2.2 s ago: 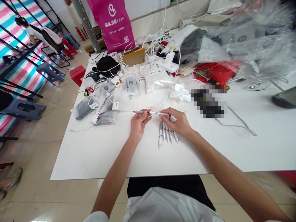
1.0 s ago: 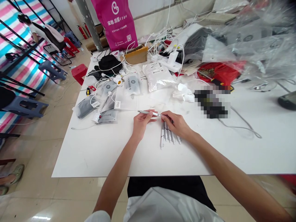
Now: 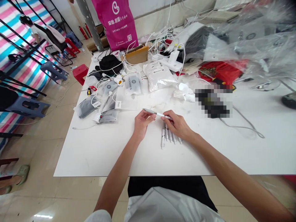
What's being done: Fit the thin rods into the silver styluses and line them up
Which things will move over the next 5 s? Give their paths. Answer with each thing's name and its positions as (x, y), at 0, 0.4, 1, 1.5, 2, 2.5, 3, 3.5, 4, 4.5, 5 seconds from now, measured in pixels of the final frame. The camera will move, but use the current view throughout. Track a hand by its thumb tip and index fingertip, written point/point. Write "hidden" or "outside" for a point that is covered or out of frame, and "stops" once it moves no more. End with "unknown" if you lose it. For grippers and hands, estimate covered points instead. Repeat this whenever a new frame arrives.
silver-white stylus pen with grey grip: (159, 114) (160, 115) (160, 115) (161, 115) (162, 114) (163, 115) (175, 106) (191, 113) (189, 114) (188, 115) (191, 123)
left hand: (156, 115)/(154, 112) (156, 115)/(154, 107) (152, 112)/(152, 110) (151, 112)/(152, 107) (150, 111)/(151, 107) (148, 110)/(150, 111) (158, 116)/(158, 111) (147, 110)/(151, 112) (146, 110)/(151, 113) (163, 121)/(161, 119) (161, 126)/(164, 123)
right hand: (162, 119)/(163, 118) (163, 118)/(162, 119) (163, 118)/(162, 119) (164, 116)/(163, 120) (165, 115)/(164, 120) (162, 117)/(163, 119) (181, 101)/(181, 104) (200, 97)/(199, 111) (201, 96)/(198, 111) (201, 96)/(197, 112) (190, 128)/(185, 121)

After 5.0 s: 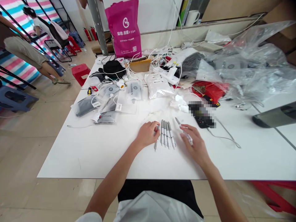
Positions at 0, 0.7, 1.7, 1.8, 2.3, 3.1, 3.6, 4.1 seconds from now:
silver-white stylus pen with grey grip: (185, 131) (173, 135) (175, 141) stops
silver-white stylus pen with grey grip: (156, 137) (154, 126) (163, 116) (167, 115) (161, 118) (155, 117) stops
left hand: (158, 131)/(161, 128) (157, 128)/(157, 123) (150, 116)/(150, 116) (147, 115)/(148, 116) (153, 118)/(153, 113) (151, 116)/(149, 113) (153, 115)/(151, 118) (152, 116)/(150, 119)
right hand: (184, 134)/(180, 128) (171, 136)/(170, 129) (166, 120)/(163, 118) (169, 118)/(166, 116) (164, 121)/(162, 119) (158, 119)/(157, 117) (158, 119)/(158, 119) (156, 121)/(157, 121)

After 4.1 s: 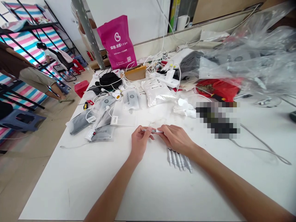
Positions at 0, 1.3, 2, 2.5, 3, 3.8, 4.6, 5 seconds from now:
left hand: (151, 128)/(150, 132) (147, 126)/(147, 131) (135, 122)/(139, 125) (136, 122)/(140, 125) (138, 123)/(141, 126) (140, 123)/(142, 127) (144, 125)/(145, 128) (153, 129)/(151, 130)
right hand: (159, 133)/(159, 133) (159, 133)/(158, 132) (164, 128)/(162, 128) (164, 129)/(162, 128) (164, 129)/(162, 129) (162, 131)/(161, 129) (161, 133)/(157, 130) (159, 135)/(157, 131)

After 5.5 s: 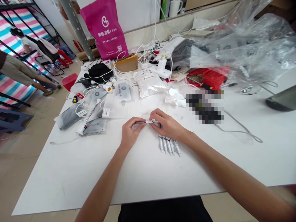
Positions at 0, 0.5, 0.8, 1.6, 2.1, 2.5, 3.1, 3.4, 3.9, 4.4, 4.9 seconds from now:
silver-white stylus pen with grey grip: (148, 122) (150, 118) (152, 115) (154, 115) (151, 121) (150, 115) (149, 115) (150, 115) (149, 119) stops
left hand: (146, 123)/(146, 121) (150, 125)/(149, 122) (149, 125)/(150, 121) (148, 126)/(149, 117) (149, 127)/(150, 119) (145, 124)/(146, 115) (144, 123)/(144, 115) (146, 124)/(147, 116) (148, 125)/(149, 119) (151, 126)/(149, 120) (151, 123)/(149, 125)
right hand: (152, 124)/(150, 122) (152, 117)/(153, 110) (156, 112)/(157, 106) (162, 104)/(164, 103) (159, 107)/(160, 109) (158, 108)/(163, 107) (156, 109)/(160, 110) (157, 108)/(160, 108) (152, 114)/(152, 107) (150, 119)/(155, 117) (153, 116)/(149, 111)

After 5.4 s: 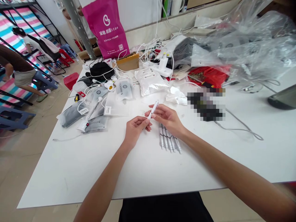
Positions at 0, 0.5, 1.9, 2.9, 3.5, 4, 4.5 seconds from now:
silver-white stylus pen with grey grip: (151, 115) (155, 116) (157, 112) (181, 109) (199, 114) (176, 101) (185, 117)
left hand: (150, 121)/(149, 122) (154, 124)/(151, 124) (148, 120)/(147, 119) (143, 117)/(144, 117) (149, 120)/(149, 120) (151, 121)/(152, 121) (164, 135)/(162, 130)
right hand: (153, 117)/(151, 110) (151, 120)/(154, 115) (157, 108)/(158, 109) (192, 91)/(188, 107) (203, 85)/(204, 107) (184, 85)/(180, 101) (178, 118)/(171, 114)

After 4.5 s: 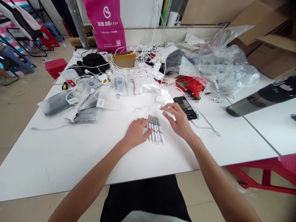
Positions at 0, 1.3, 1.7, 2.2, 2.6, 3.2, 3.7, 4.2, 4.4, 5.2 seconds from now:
silver-white stylus pen with grey grip: (170, 114) (160, 130) (165, 140) (165, 140) (165, 140) (165, 140) (165, 140) (165, 140) (165, 140) hidden
silver-white stylus pen with grey grip: (149, 128) (139, 117) (133, 111) (143, 115) (142, 114) (141, 116) (143, 113) (141, 114) (142, 114) (158, 127)
left hand: (152, 129)/(150, 125) (142, 116)/(142, 113) (137, 113)/(136, 110) (136, 111)/(136, 111) (136, 111)/(134, 112) (135, 111)/(132, 114) (139, 112)/(140, 111) (137, 111)/(137, 115) (139, 112)/(137, 116) (179, 119)/(179, 110)
right hand: (165, 114)/(160, 110) (160, 136)/(159, 124) (141, 117)/(137, 113) (145, 119)/(142, 116) (145, 119)/(142, 116) (143, 120)/(142, 119) (146, 118)/(143, 115) (145, 118)/(144, 118) (145, 119)/(145, 118) (154, 130)/(153, 127)

